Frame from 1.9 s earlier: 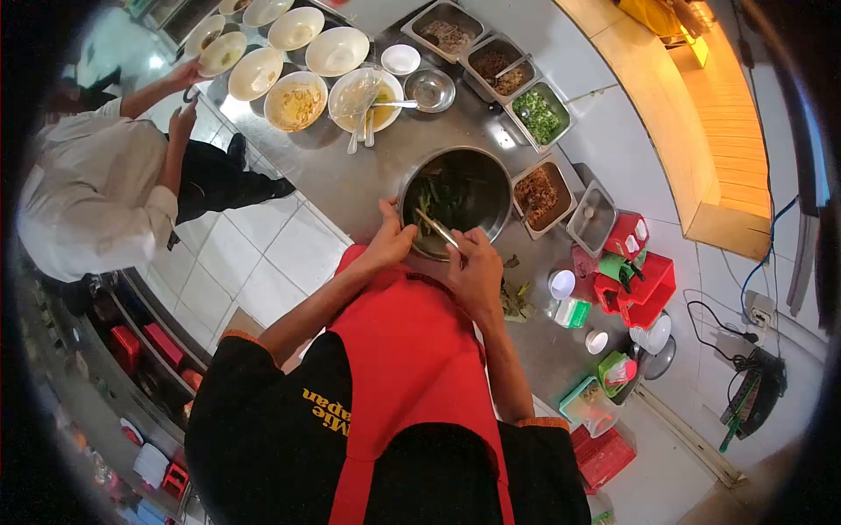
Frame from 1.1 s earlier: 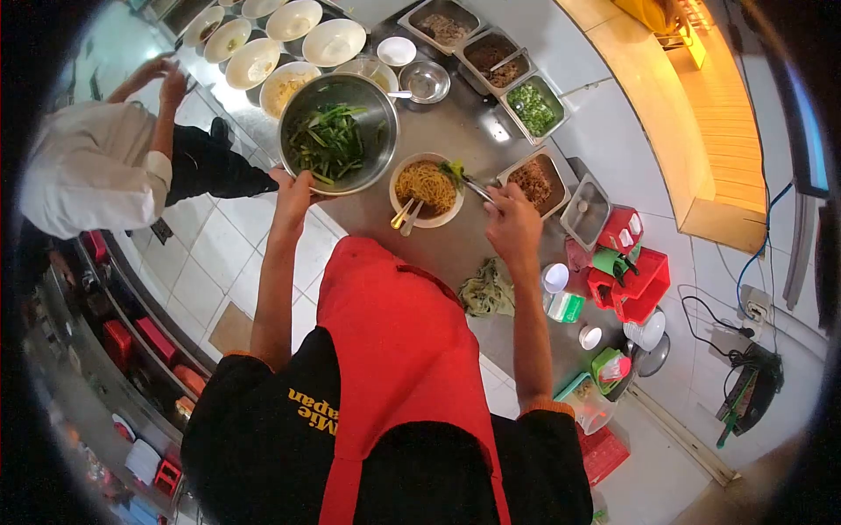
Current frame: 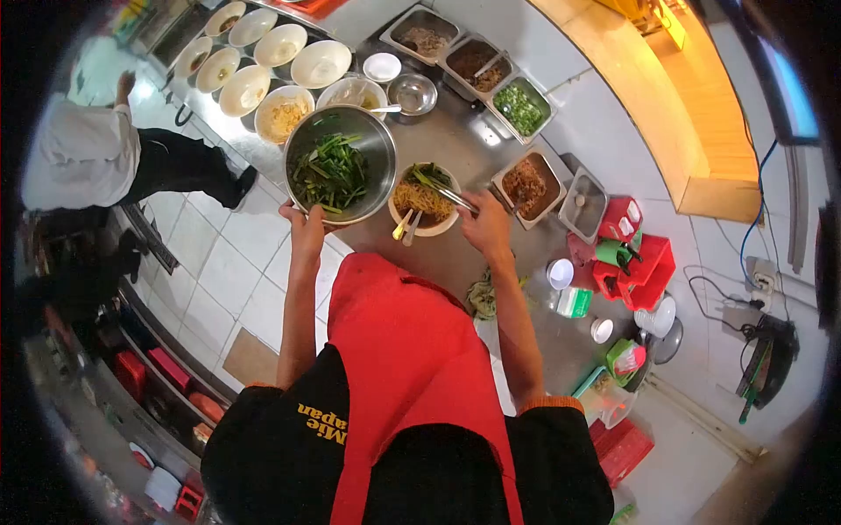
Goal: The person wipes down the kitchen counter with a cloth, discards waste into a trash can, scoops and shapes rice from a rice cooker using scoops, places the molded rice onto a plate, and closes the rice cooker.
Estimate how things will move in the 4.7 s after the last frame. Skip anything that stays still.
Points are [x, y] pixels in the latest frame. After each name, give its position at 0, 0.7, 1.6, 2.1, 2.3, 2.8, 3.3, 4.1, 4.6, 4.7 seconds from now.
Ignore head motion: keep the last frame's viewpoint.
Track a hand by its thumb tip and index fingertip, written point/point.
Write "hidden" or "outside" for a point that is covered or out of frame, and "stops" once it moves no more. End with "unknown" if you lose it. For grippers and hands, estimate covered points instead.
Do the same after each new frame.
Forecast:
large steel bowl of greens: [340, 164] [380, 109] outside stops
metal tongs: [451, 196] outside stops
green cleaning cloth: [482, 297] [482, 297] [482, 297] [474, 287] [455, 274] [456, 169] [465, 125] [390, 138] [374, 164] [356, 178]
left hand: [320, 208]/[309, 201] [356, 152]/[372, 146] [344, 124]/[345, 124] [376, 185]/[369, 175] [380, 211]/[372, 201] [391, 202]/[389, 186] [384, 225]/[384, 207] [329, 213]/[332, 207] [279, 234]/[285, 226] [263, 238]/[269, 229]
right hand: [467, 210]/[470, 199] [522, 167]/[532, 142] [462, 288]/[468, 277] [484, 294]/[502, 287] [476, 280]/[487, 277] [472, 186]/[489, 169] [472, 136]/[483, 122] [406, 151]/[392, 134] [362, 175]/[362, 163] [346, 194]/[344, 183]

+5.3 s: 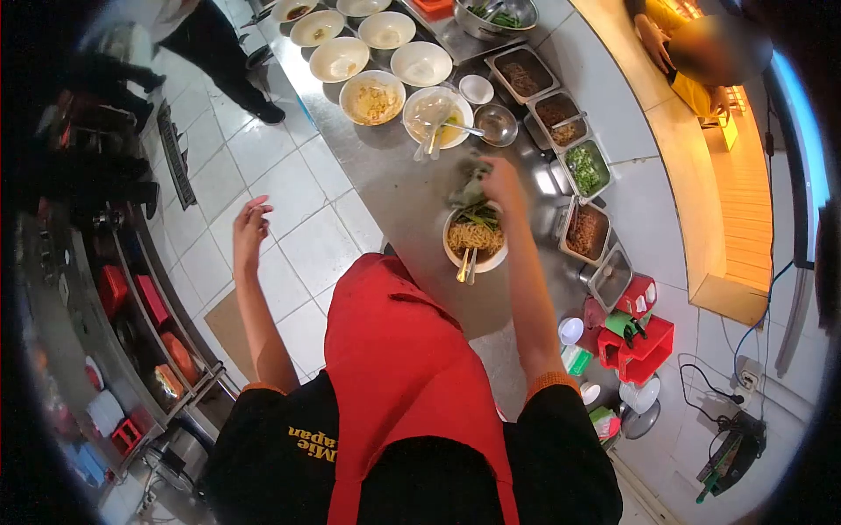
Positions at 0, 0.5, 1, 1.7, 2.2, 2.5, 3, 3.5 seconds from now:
green cleaning cloth: [470, 184] [435, 183] [374, 208] [438, 179] [328, 240] [372, 204] [397, 195] [397, 195]
left hand: [260, 208]/[267, 199] [317, 215]/[322, 209] [371, 215]/[375, 186] [455, 191]/[471, 179] [352, 250]/[351, 242] [383, 216]/[385, 198] [465, 271]/[468, 252] [411, 335]/[408, 329]
right hand: [482, 180]/[480, 160] [433, 181]/[448, 169] [390, 215]/[393, 196] [529, 332]/[533, 336] [515, 332]/[518, 334] [519, 328]/[521, 329] [492, 306]/[490, 303] [420, 340]/[418, 333]

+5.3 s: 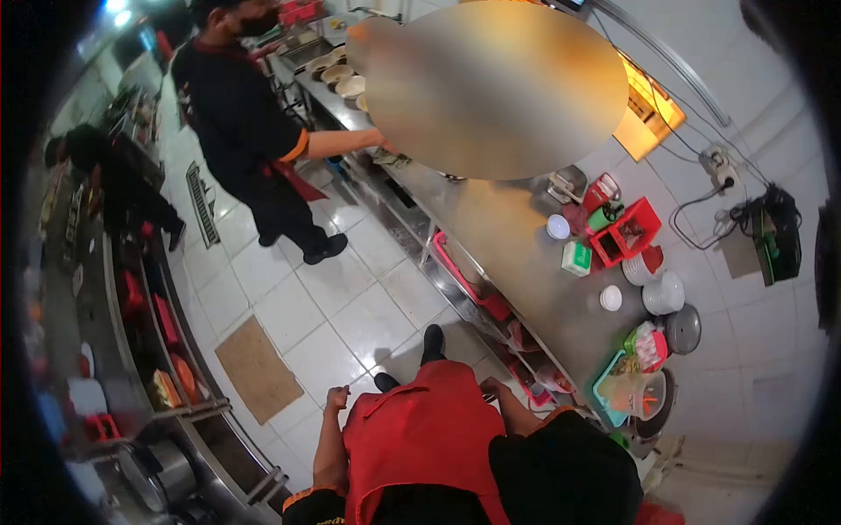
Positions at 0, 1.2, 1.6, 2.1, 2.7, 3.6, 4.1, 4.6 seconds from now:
metal spoon: [520, 144] [520, 144] [520, 144] [520, 144] [520, 135] [518, 131] [511, 134] [505, 156]
left hand: [348, 386]/[350, 393] [370, 281]/[366, 284] [412, 159]/[411, 156] [445, 143]/[450, 136] [430, 131]/[427, 131] [438, 146]/[439, 147] [453, 146]/[457, 148] [439, 148]/[440, 150]
right hand: [474, 388]/[475, 393] [485, 221]/[484, 228] [476, 147]/[470, 142] [462, 145]/[460, 136] [517, 114]/[519, 114] [517, 117]/[516, 117] [513, 121]/[511, 121] [509, 149]/[508, 142]

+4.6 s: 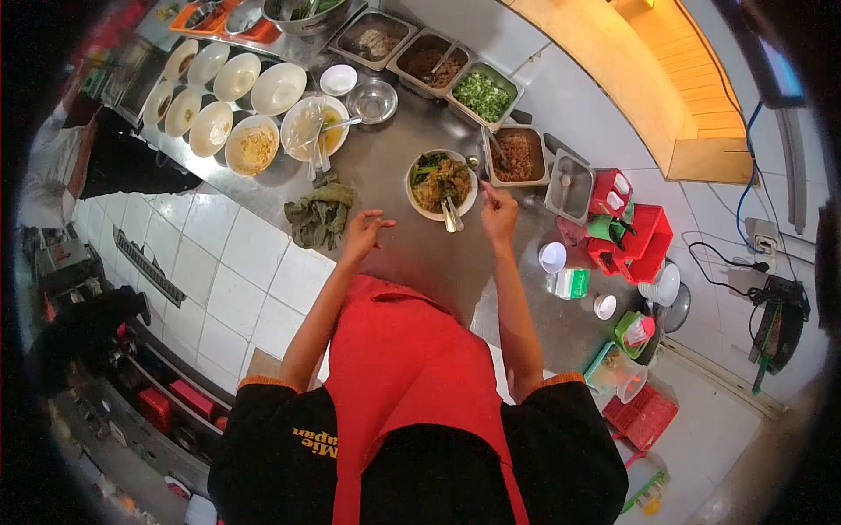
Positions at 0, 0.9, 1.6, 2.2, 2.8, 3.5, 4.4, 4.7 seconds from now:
white bowl of noodles: [440, 184] [442, 184] [440, 182] [432, 168] [454, 94] outside outside outside
metal spoon: [477, 172] [514, 140] [522, 169] [464, 155] [524, 179] stops
left hand: [380, 219]/[381, 212] [421, 206]/[412, 200] [416, 202]/[411, 196] [411, 192]/[406, 187] [416, 116]/[415, 112] [525, 1]/[528, 6] [456, 246]/[449, 252] [468, 239]/[460, 236]
right hand: [489, 198]/[485, 183] [506, 146]/[510, 143] [529, 151]/[524, 156] [475, 162]/[473, 154] [537, 201]/[545, 194] [490, 279]/[491, 272] [462, 264]/[456, 261] [494, 243]/[469, 243]

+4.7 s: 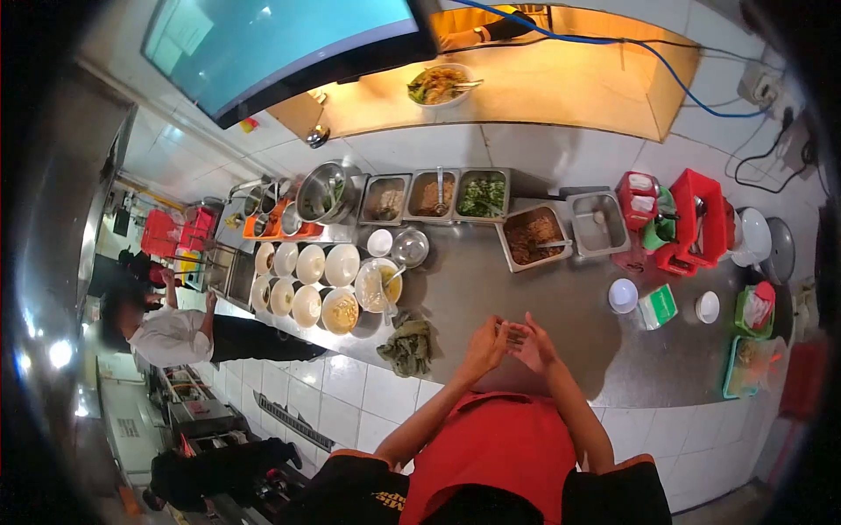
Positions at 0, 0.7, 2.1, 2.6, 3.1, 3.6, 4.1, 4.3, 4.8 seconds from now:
left hand: [503, 324]/[501, 324] [543, 344]/[541, 332] [247, 168]/[241, 163] [158, 101]/[151, 91] [405, 249]/[402, 245] [159, 79]/[145, 80] [429, 254]/[427, 253] [499, 299]/[488, 286] [512, 299]/[496, 281]
right hand: [530, 316]/[511, 326] [554, 326]/[538, 335] [567, 306]/[558, 322] [563, 315]/[554, 329] [569, 334]/[569, 342] [588, 330]/[589, 337] [620, 320]/[622, 324] [630, 312]/[635, 312] [630, 305]/[637, 308]

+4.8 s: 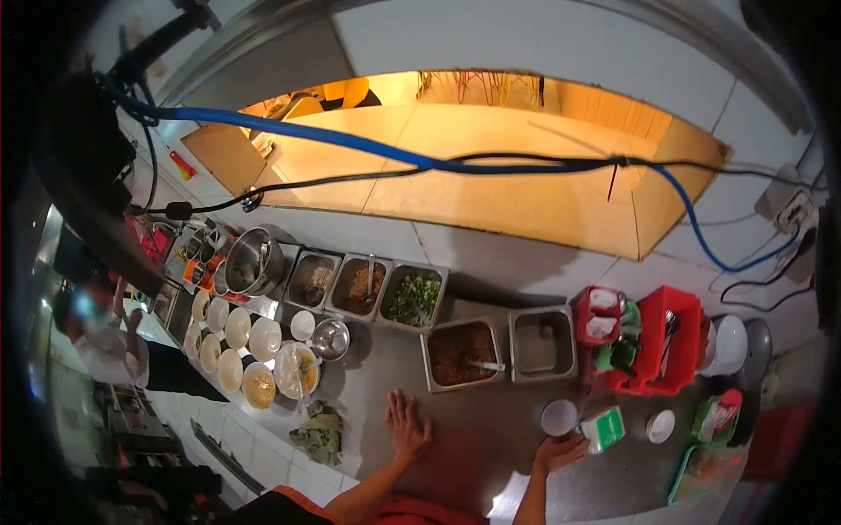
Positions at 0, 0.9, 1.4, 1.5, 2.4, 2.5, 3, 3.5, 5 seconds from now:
left hand: [428, 419]/[412, 398] [425, 426]/[407, 405] [423, 429]/[407, 409] [423, 430]/[406, 411] [422, 429]/[405, 416] [421, 428]/[405, 416] [420, 427]/[407, 416] [422, 429]/[409, 418] [424, 436]/[405, 422]

